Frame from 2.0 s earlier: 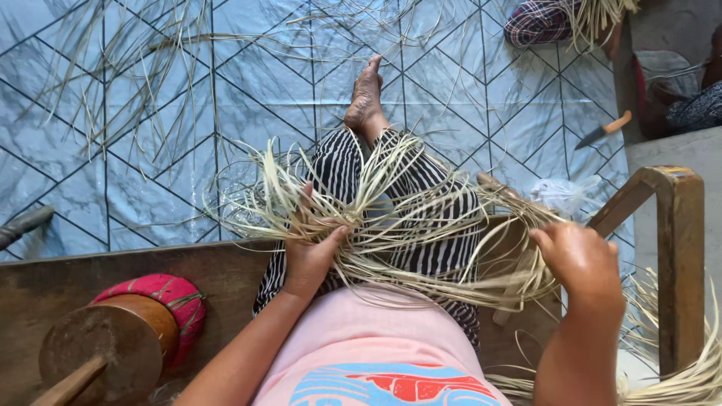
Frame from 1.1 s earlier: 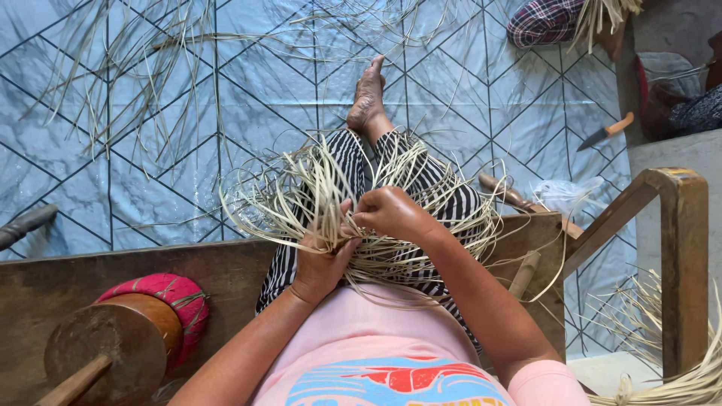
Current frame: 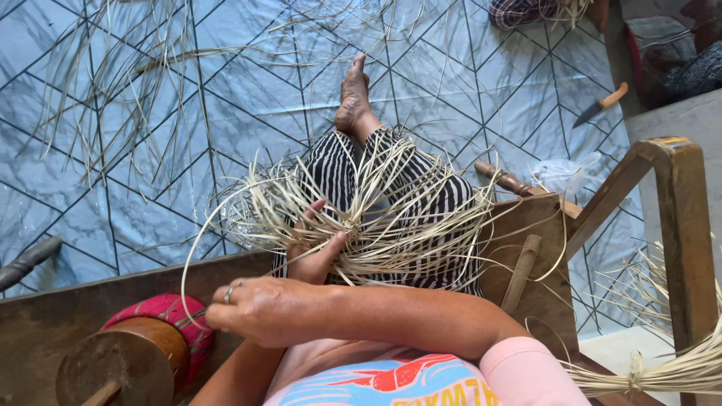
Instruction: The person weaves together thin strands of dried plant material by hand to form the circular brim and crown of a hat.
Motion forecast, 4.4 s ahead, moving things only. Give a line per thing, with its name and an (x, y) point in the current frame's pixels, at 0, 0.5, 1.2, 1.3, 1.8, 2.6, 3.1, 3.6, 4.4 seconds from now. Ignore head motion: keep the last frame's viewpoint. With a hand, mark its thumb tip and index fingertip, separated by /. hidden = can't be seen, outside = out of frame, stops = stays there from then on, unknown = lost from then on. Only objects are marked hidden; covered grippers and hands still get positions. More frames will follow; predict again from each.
left hand: (344, 234)/(325, 201) (331, 238)/(315, 205) (334, 244)/(311, 212) (335, 243)/(311, 211) (294, 252)/(288, 264) (171, 234)/(175, 235) (102, 231)/(110, 247) (110, 230)/(121, 245) unknown
right hand: (227, 324)/(223, 324) (340, 218)/(328, 217) (356, 240)/(333, 217) (353, 243)/(334, 217) (353, 246)/(351, 236) (334, 242)/(346, 234) (334, 245)/(350, 235) (335, 247)/(346, 241) (337, 249)/(348, 244)

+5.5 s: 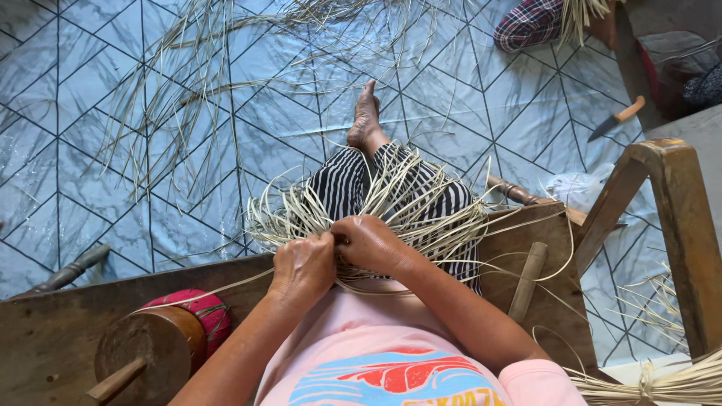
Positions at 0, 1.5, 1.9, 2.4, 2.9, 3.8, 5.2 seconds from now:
left hand: (322, 252)/(322, 251) (28, 309)/(40, 278) (272, 259)/(281, 248) (304, 255)/(298, 254) (246, 239)/(242, 244) (275, 245)/(274, 248) (299, 249)/(309, 249)
right hand: (338, 243)/(331, 240) (340, 237)/(344, 235) (342, 239)/(342, 235) (339, 242)/(342, 237) (338, 246)/(340, 241) (332, 245)/(337, 238) (330, 248)/(347, 249)

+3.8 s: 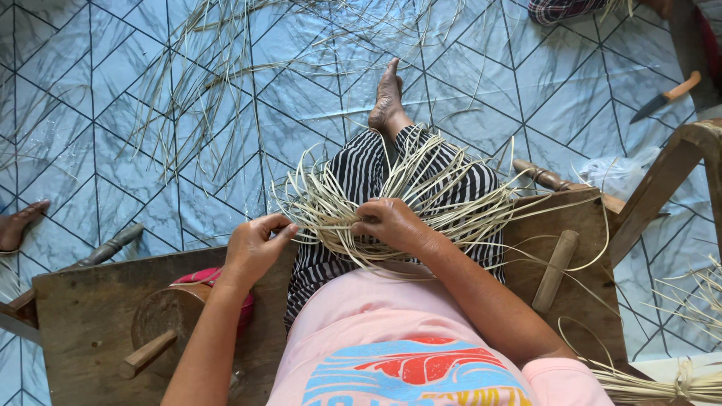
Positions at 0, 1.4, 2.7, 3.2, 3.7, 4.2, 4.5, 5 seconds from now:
left hand: (294, 226)/(294, 228) (318, 231)/(328, 230) (344, 236)/(334, 233) (340, 229)/(333, 228) (336, 225)/(330, 224) (346, 233)/(342, 232) stops
right hand: (352, 227)/(356, 221) (349, 230)/(366, 232) (354, 229)/(362, 229) (362, 206)/(360, 209) (379, 202)/(375, 194) (352, 220)/(358, 222) (364, 204)/(365, 207) (460, 154)/(444, 135)

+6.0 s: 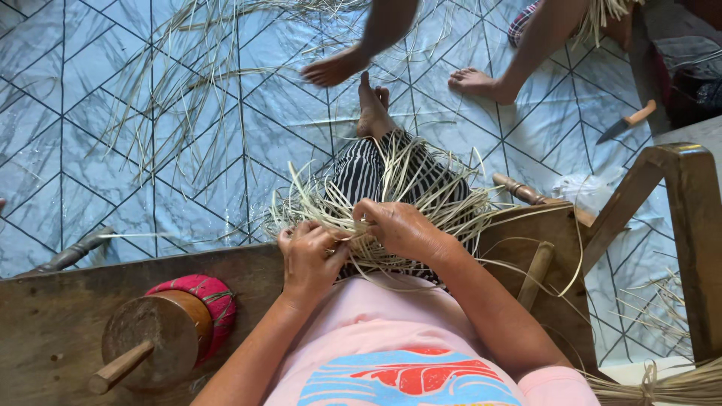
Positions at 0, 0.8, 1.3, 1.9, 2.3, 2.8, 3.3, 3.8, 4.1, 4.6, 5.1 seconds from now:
partly woven straw hat with loose strands: (361, 226) (363, 224) (362, 225) (366, 203) (373, 208) stops
left hand: (350, 244)/(347, 238) (358, 244)/(353, 239) (355, 245)/(353, 240) (348, 206)/(348, 207) (357, 220)/(355, 215) (352, 216)/(351, 211) (353, 216)/(353, 211) (355, 221)/(354, 216) (353, 219)/(354, 215) (356, 222)/(356, 216) (356, 224)/(359, 217)
right hand: (370, 227)/(359, 213) (366, 236)/(351, 209) (350, 239)/(347, 231) (346, 199)/(348, 194) (360, 211)/(356, 211) (361, 233)/(363, 235) (357, 234)/(357, 234) (385, 212)/(384, 211) (368, 226)/(376, 216) (363, 228)/(367, 228) (368, 228)/(362, 226)

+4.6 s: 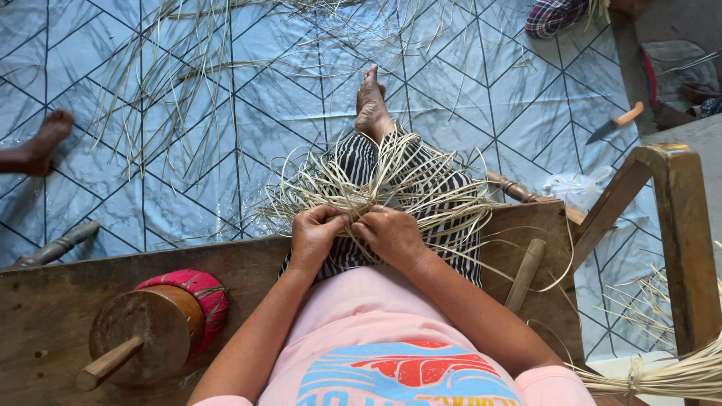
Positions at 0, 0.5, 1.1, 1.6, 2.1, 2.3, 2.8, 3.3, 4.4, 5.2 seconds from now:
right hand: (358, 224)/(362, 224) (363, 224)/(357, 222) (362, 227)/(351, 223) (349, 197)/(355, 205) (371, 250)/(367, 246) (366, 255)/(361, 251) (357, 226)/(368, 222) (357, 224)/(361, 226) (360, 216)/(361, 214) (353, 191)/(354, 189)

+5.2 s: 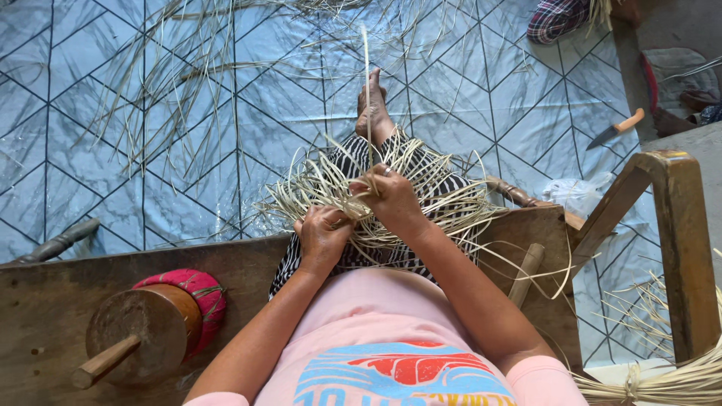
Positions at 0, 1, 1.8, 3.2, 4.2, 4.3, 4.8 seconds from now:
right hand: (353, 194)/(354, 192) (353, 212)/(356, 208) (338, 207)/(341, 204) (373, 221)/(375, 217) (364, 220)/(366, 222) (365, 236)/(363, 231) (365, 202)/(374, 204)

